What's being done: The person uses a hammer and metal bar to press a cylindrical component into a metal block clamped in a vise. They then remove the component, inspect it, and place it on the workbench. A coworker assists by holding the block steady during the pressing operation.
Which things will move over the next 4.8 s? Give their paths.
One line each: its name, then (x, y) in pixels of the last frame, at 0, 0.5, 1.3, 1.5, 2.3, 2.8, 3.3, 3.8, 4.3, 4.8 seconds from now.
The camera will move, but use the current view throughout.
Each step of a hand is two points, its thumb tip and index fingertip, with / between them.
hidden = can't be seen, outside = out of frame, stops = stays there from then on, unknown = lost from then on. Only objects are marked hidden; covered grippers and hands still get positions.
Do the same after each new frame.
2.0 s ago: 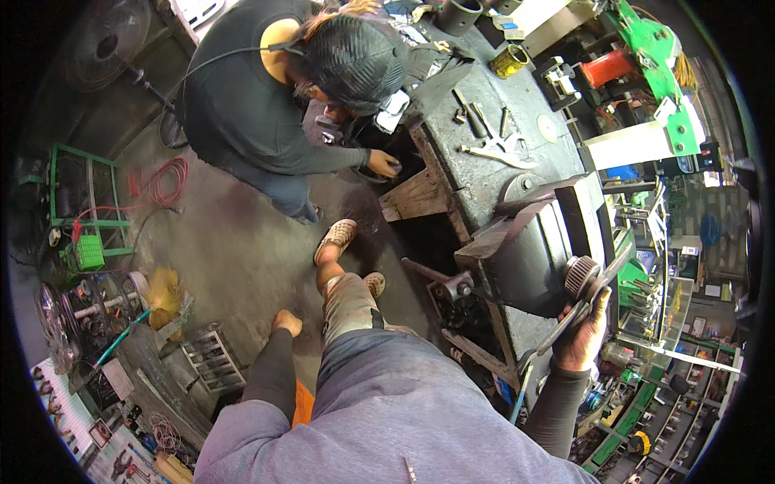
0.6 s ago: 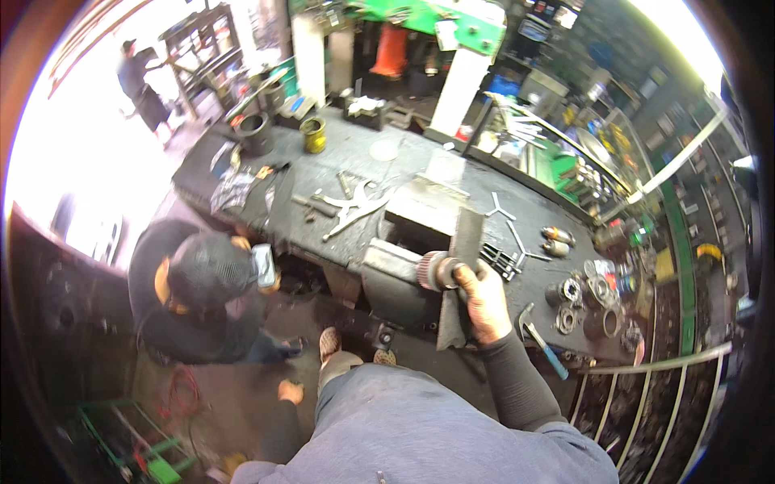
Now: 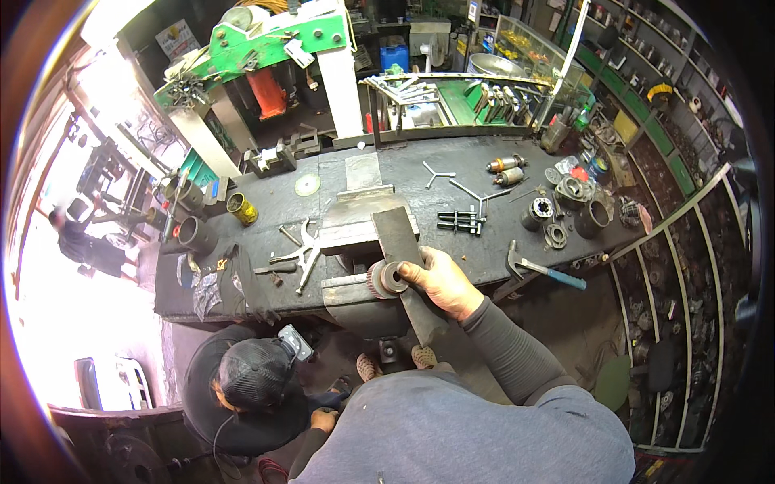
toothed pulley with cylindrical hub: (386, 280) (388, 279) (410, 266) (413, 264) (415, 265) (413, 264) (411, 266) (412, 267) (407, 269) (403, 270)
wide flat steel plate: (408, 273) (407, 272) (431, 265) (433, 263) (434, 262) (432, 262) (431, 264) stops
right hand: (399, 266)/(394, 259) (400, 265)/(394, 259) (434, 249)/(422, 259) (437, 243)/(426, 258) (437, 244)/(426, 257) (436, 241)/(427, 258) (433, 247)/(423, 257) (433, 248)/(421, 255) (429, 251)/(416, 253) (421, 254)/(411, 254)

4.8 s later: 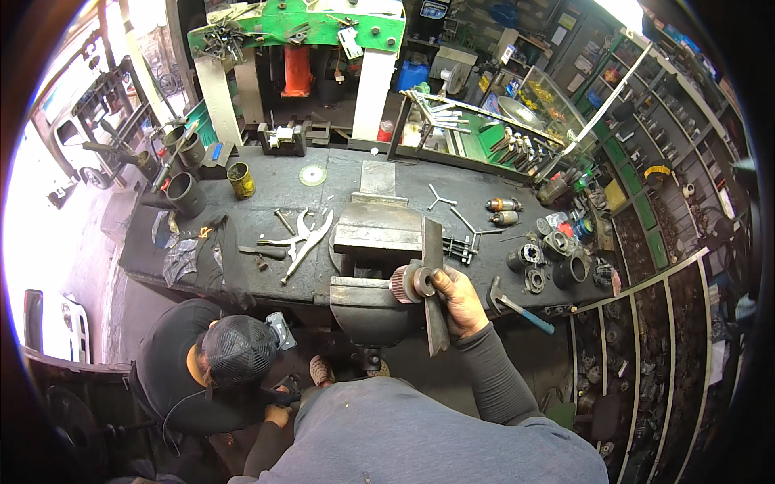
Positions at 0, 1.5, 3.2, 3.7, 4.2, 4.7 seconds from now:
toothed pulley with cylindrical hub: (412, 283) (404, 281) (412, 289) (389, 259) (385, 258) (391, 257)
wide flat steel plate: (435, 286) (427, 283) (434, 288) (415, 259) (402, 259) (411, 267)
narrow dark flat steel bar: hidden hidden (270, 339) (351, 267) (366, 267) (369, 267)
left hand: (294, 410)/(284, 404) (288, 407)/(285, 407) (267, 360)/(259, 346) (349, 270)/(330, 235) (366, 262)/(345, 226) (371, 276)/(356, 217)
right hand: (436, 272)/(420, 269) (417, 272)/(413, 271) (430, 280)/(420, 275) (400, 249)/(403, 242) (387, 249)/(398, 241) (393, 251)/(405, 244)

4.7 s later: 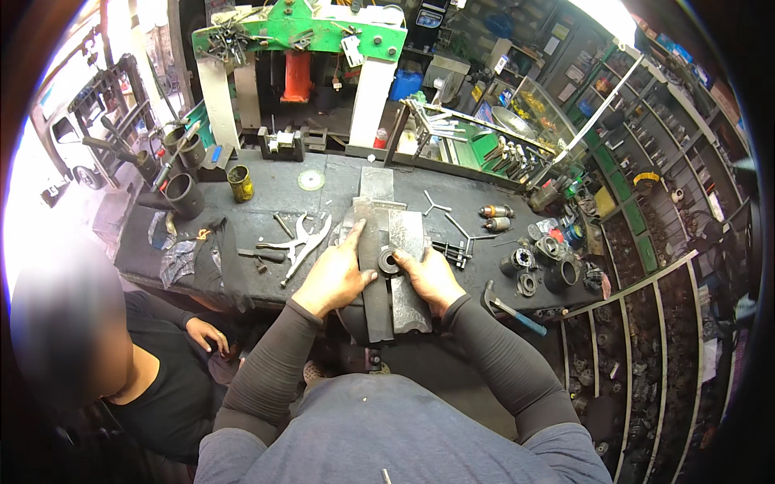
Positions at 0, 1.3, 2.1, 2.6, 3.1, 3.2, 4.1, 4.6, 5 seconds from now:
toothed pulley with cylindrical hub: (390, 260) (382, 251) (386, 251) (391, 244) (396, 246) (392, 249) stops
wide flat steel plate: (409, 270) (415, 285) (418, 291) (417, 285) (421, 284) (416, 290) (414, 291) (413, 288) (411, 281)
vise handle rod: (374, 359) (404, 356) (439, 353) (391, 352) (376, 352) (416, 353) (436, 346) (373, 364) (373, 364)
left hand: (372, 278)/(358, 221) (408, 349)/(409, 341) (417, 345)/(430, 326) (399, 361)/(402, 348) (393, 357)/(378, 351) (424, 349)/(425, 346) (387, 352)/(406, 340) (320, 356)/(311, 348) (371, 266)/(367, 257)
right hand: (394, 254)/(404, 249) (388, 243)/(383, 245) (391, 242)/(384, 243) (396, 241)/(391, 239) (398, 240)/(389, 243) (395, 243)/(389, 243) (401, 243)/(395, 246) (397, 247)/(395, 250) (398, 251)/(410, 263)

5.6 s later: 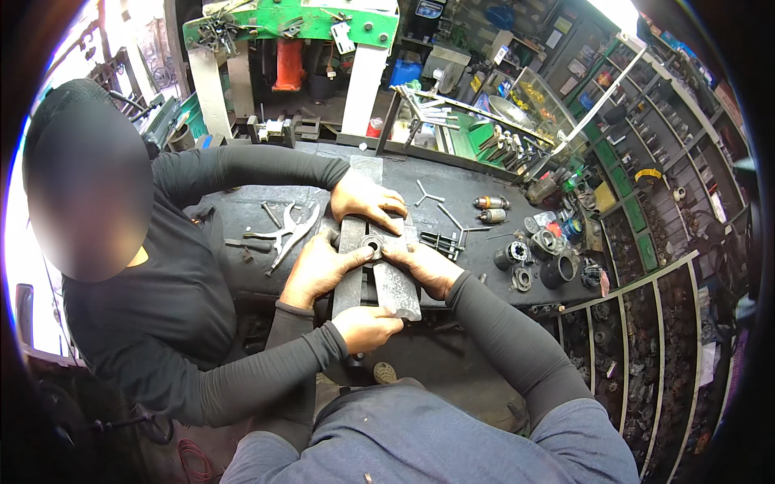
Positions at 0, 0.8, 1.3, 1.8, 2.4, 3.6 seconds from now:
toothed pulley with cylindrical hub: (373, 247) (354, 250) (350, 253) (361, 257) (370, 253) (370, 253)
narrow dark flat steel bar: (350, 264) (324, 270) (324, 270) (324, 270) (335, 246) (347, 258)
vise handle rod: (356, 358) (344, 353) (400, 357) (413, 383) (359, 368) hidden
left hand: (375, 311)/(384, 303) (355, 353)/(353, 352) (390, 345)/(394, 340) (422, 371)/(407, 356) (385, 278)/(325, 244) (355, 288)/(327, 256)
right hand: (387, 243)/(377, 246) (364, 267)/(338, 271) (359, 262)/(337, 267) (379, 259)/(349, 267) (395, 267)/(379, 277) (465, 244)/(464, 235)

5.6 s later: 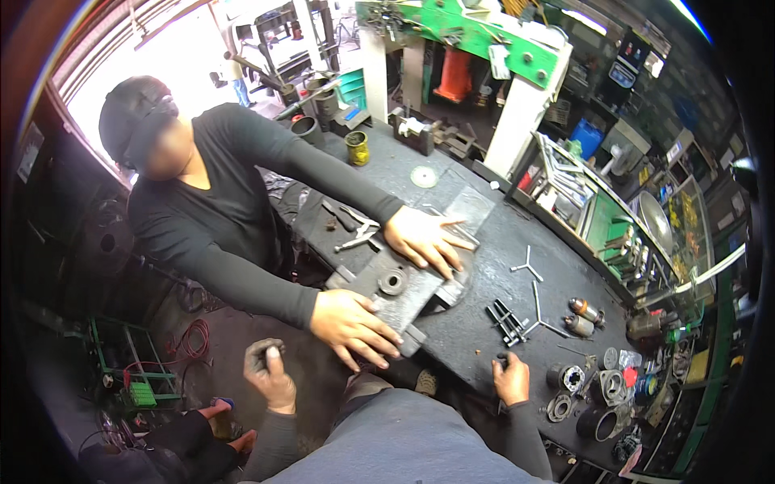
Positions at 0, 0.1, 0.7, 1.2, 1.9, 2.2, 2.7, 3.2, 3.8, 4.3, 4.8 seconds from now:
blue-handled claw hammer: (518, 413) (518, 413) (518, 413) (518, 413) (521, 403) (516, 397) (535, 384) (516, 330) (472, 217) (482, 219) (469, 261)
long steel bolt punch: (337, 215) (337, 215) (337, 215) (306, 287) (272, 383) (263, 344) (378, 254) (401, 257) (393, 257) stops
left hand: (276, 354)/(276, 350) (271, 345)/(272, 341) (370, 238)/(368, 224) (384, 328)/(404, 359) (271, 376)/(267, 371) (273, 351)/(263, 333) (388, 265)/(389, 258) (395, 273)/(394, 253) (387, 269)/(389, 257) stops
right hand: (494, 362)/(501, 357) (493, 361)/(499, 357) (476, 402)/(490, 395) (465, 448)/(481, 441) (512, 410)/(532, 397) (511, 406)/(519, 398) (519, 383)/(529, 367) (500, 336)/(489, 314) (415, 224)/(432, 202) (434, 226)/(437, 189) (423, 267)/(427, 240)

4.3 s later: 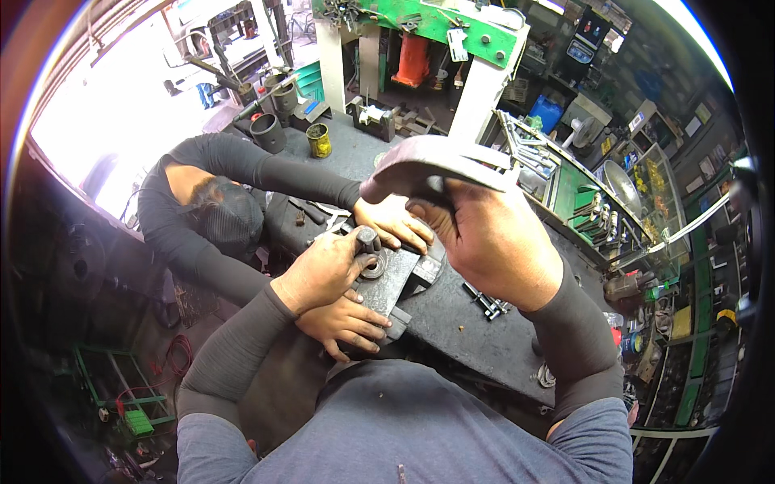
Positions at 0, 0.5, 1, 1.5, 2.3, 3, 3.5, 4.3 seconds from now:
blue-handled claw hammer: (466, 194) (452, 237) (460, 236) (461, 210) (466, 202) (503, 165) (459, 236) (453, 212)
long steel bolt punch: (367, 243) (370, 248) (370, 248) (364, 250) (363, 247) (365, 250) (366, 249) (369, 259)
right hand: (418, 205)/(417, 169) (406, 248)/(406, 222) (414, 249)/(412, 219) (410, 225)/(410, 197) (411, 220)/(413, 184) (412, 187)/(404, 157) (401, 240)/(407, 211) (409, 208)/(396, 185)

